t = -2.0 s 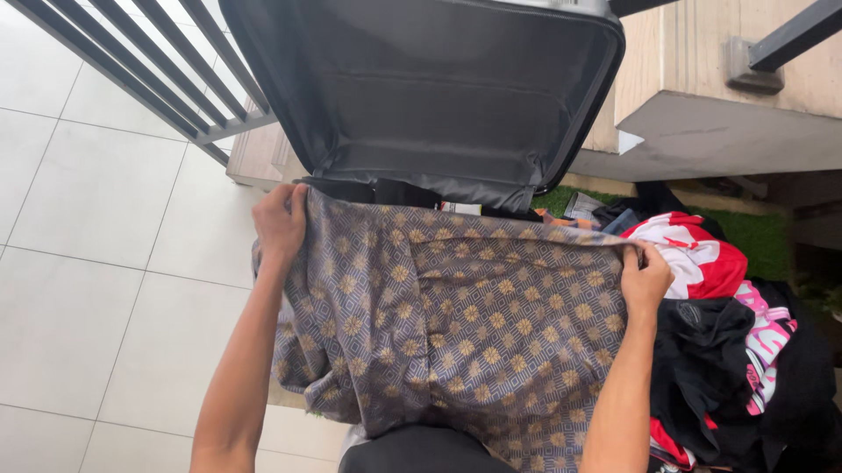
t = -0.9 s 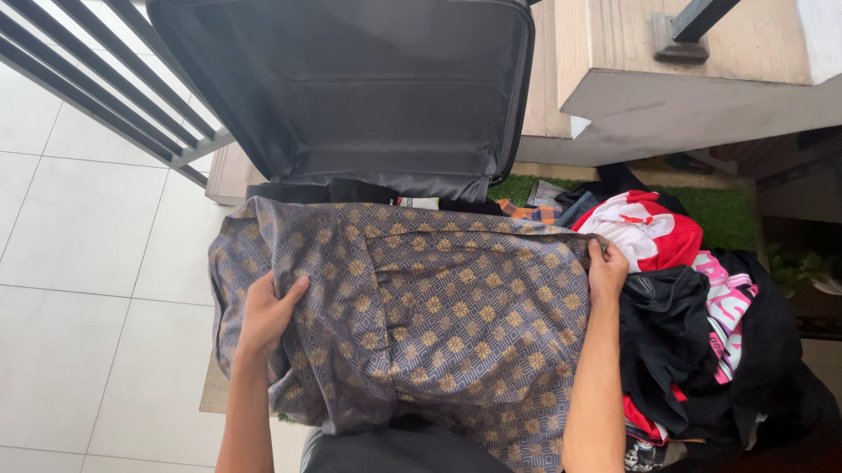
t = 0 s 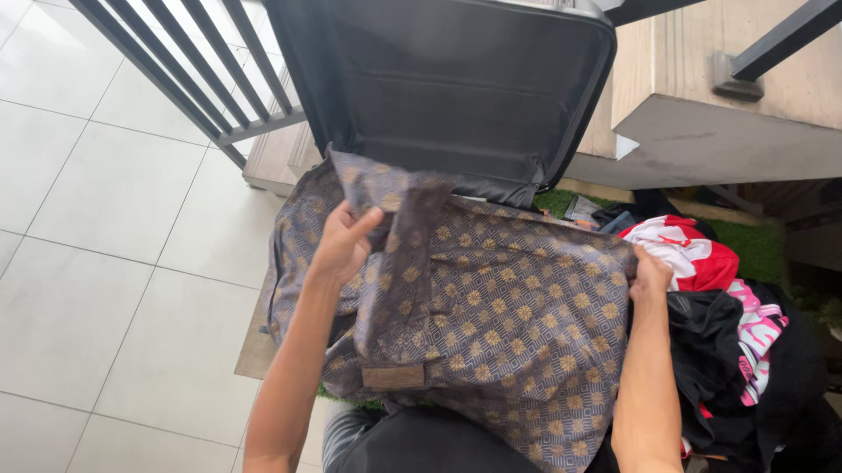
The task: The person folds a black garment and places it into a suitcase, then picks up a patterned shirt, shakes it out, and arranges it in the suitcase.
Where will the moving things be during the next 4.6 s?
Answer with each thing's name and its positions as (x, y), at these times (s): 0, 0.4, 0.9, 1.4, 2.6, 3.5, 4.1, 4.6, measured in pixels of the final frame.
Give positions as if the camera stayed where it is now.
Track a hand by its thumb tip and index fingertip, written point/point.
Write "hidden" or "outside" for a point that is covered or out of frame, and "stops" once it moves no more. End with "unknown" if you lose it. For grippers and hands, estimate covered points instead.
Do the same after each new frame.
gray and gold patterned shirt: (454, 309) (457, 301) (440, 306) (429, 302) (429, 290) (426, 296) (427, 301) (417, 355)
left hand: (370, 208)/(371, 192) (403, 238)/(400, 224) (398, 137)/(413, 140) (435, 181)/(416, 168) (439, 186)/(431, 184) (288, 316)/(276, 305) (295, 366)/(303, 365) (209, 398)/(214, 396)
right hand: (634, 240)/(632, 241) (640, 240)/(666, 245) (493, 257)/(501, 231) (546, 250)/(547, 240) (599, 232)/(605, 231) (610, 361)/(620, 360) (587, 405)/(606, 405) (566, 454)/(604, 445)

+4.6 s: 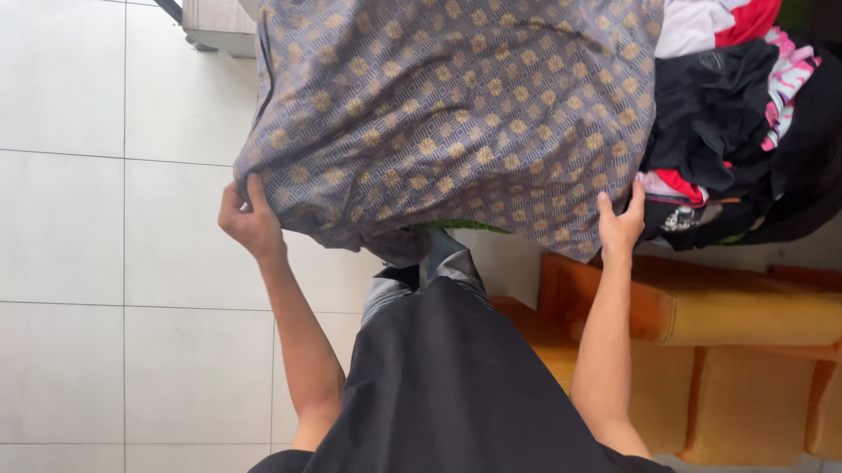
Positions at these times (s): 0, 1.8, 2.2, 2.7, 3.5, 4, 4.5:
gray and gold patterned shirt: (454, 112) outside (469, 44) (473, 48) (468, 52) (459, 49) (459, 44)
left hand: (253, 178)/(257, 179) outside (276, 75)/(294, 80) (324, 162)/(321, 165) (292, 136)/(282, 135) (256, 33)/(250, 17) (280, 99)/(265, 99)
right hand: (602, 197)/(637, 182) outside (701, 131)/(684, 110) (651, 136)/(637, 126) (654, 144)/(635, 138) (643, 151)/(629, 146) (673, 155)/(655, 143)

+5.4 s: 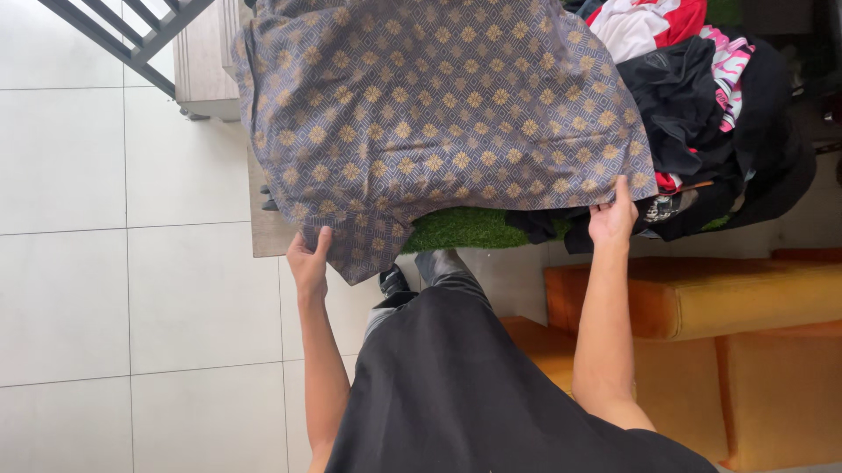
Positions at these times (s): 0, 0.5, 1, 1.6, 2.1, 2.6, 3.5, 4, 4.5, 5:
gray and gold patterned shirt: (434, 102) (446, 116) (445, 115) (445, 99) (434, 59) (426, 47) (421, 57) (418, 59) (406, 64) (413, 65)
left hand: (324, 228)/(321, 222) (332, 240)/(328, 229) (340, 248)/(337, 238) (318, 202)/(313, 186) (284, 122)/(281, 117) (273, 51)/(272, 48) (499, 102)/(491, 70) (506, 97)/(512, 70) (510, 110)/(518, 78) (512, 113)/(518, 78)
right hand: (626, 180)/(622, 173) (629, 191)/(623, 185) (636, 185)/(630, 182) (673, 145)/(664, 141) (670, 92)/(665, 97) (627, 65)/(622, 75) (623, 87)/(614, 95) (609, 95)/(599, 106) (604, 79)/(591, 89) (594, 75)/(614, 76)

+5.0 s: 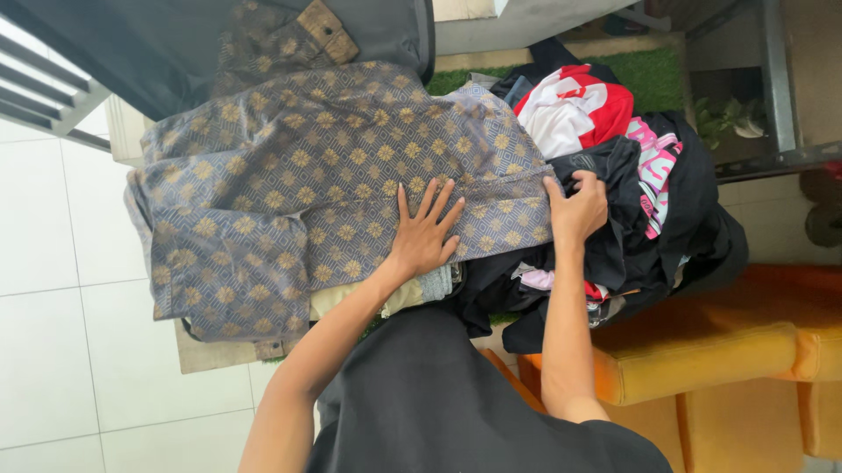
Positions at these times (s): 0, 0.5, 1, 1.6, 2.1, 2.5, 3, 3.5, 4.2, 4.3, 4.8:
gray and gold patterned shirt: (349, 187) (363, 178) (374, 172) (352, 190) (348, 189) (339, 191) (358, 178) (363, 174) (357, 176) (360, 181) (355, 186)
left hand: (456, 239)/(460, 201) (449, 238)/(433, 201) (286, 269)/(270, 262) (242, 308)/(236, 316) (180, 260)/(198, 256) (178, 156)/(208, 153) (257, 152)/(277, 142) (261, 142)/(287, 142) (266, 223)/(282, 207) (263, 235)/(277, 220) (217, 270)/(226, 266)
right hand: (544, 187)/(566, 186) (513, 180)/(540, 158) (479, 189)/(502, 166) (351, 227)/(340, 220) (345, 201)/(346, 179) (335, 252)/(325, 231) (447, 209)/(451, 184) (493, 197)/(488, 170) (533, 191)/(525, 179) (538, 194)/(532, 183) (542, 199)/(531, 186)

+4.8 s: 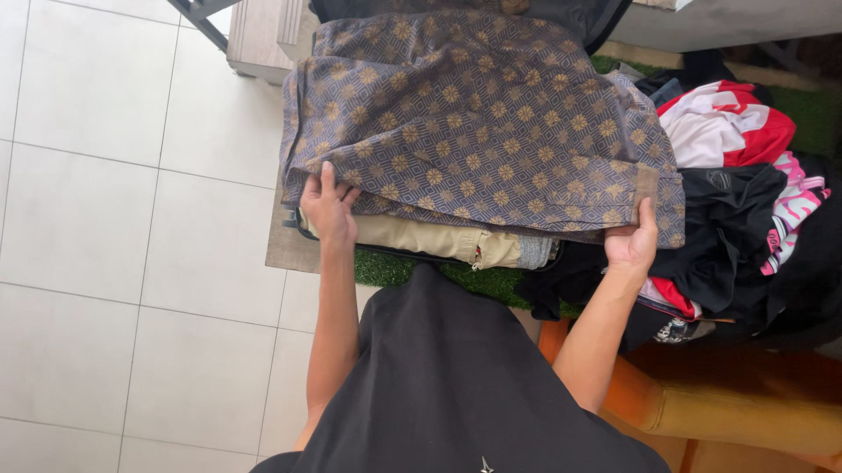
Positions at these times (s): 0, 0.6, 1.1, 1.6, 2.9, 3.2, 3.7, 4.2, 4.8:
gray and gold patterned shirt: (476, 129) (477, 131) (479, 128) (483, 124) (481, 130) (490, 132) (477, 132) (487, 135) (497, 136)
left hand: (326, 168)/(332, 167) (306, 174)/(289, 176) (354, 168)/(330, 154) (358, 118)/(354, 123) (381, 122)/(373, 101) (363, 152)/(356, 109) (277, 191)/(283, 208) (281, 182)/(284, 188) (312, 187)/(312, 180)
right hand: (651, 200)/(641, 185) (654, 206)/(648, 194) (658, 195)/(653, 185) (680, 177)/(685, 161) (642, 199)/(658, 193) (619, 185)/(645, 175) (648, 247)/(652, 255) (661, 238)/(659, 245) (679, 228)/(663, 248)

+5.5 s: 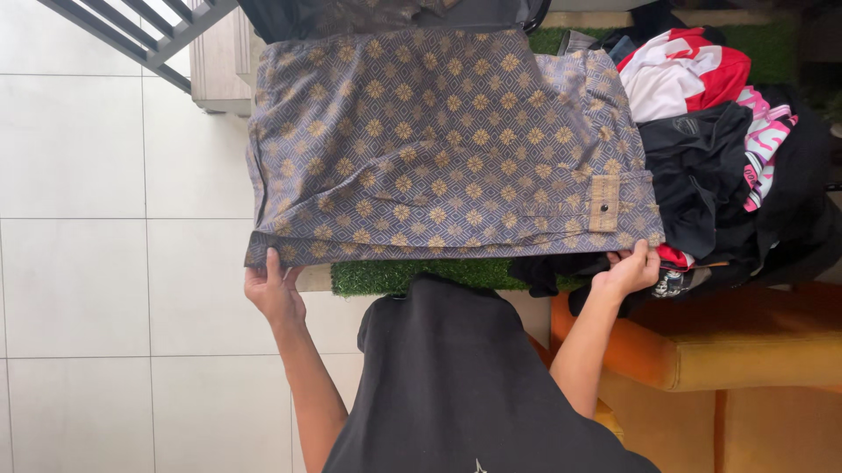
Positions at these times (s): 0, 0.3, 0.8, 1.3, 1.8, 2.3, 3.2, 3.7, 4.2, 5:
gray and gold patterned shirt: (450, 147) (442, 152) (432, 157) (430, 149) (446, 159) (450, 166) (454, 141) (439, 154) (439, 163) (448, 185)
left hand: (268, 251)/(264, 243) (237, 242)/(231, 244) (216, 206)/(200, 193) (251, 150)/(234, 139) (325, 44)/(314, 38) (332, 40)/(314, 30) outside outside (273, 12)/(259, 4) (280, 153)/(274, 147)
right hand: (647, 239)/(640, 240) (664, 213)/(686, 220) (602, 168)/(620, 164) (615, 119)/(624, 115) (546, 67)/(540, 47) (557, 87)/(563, 67) (635, 40)/(640, 27) (663, 63)/(671, 54) (678, 96)/(686, 86) (637, 191)/(645, 182)

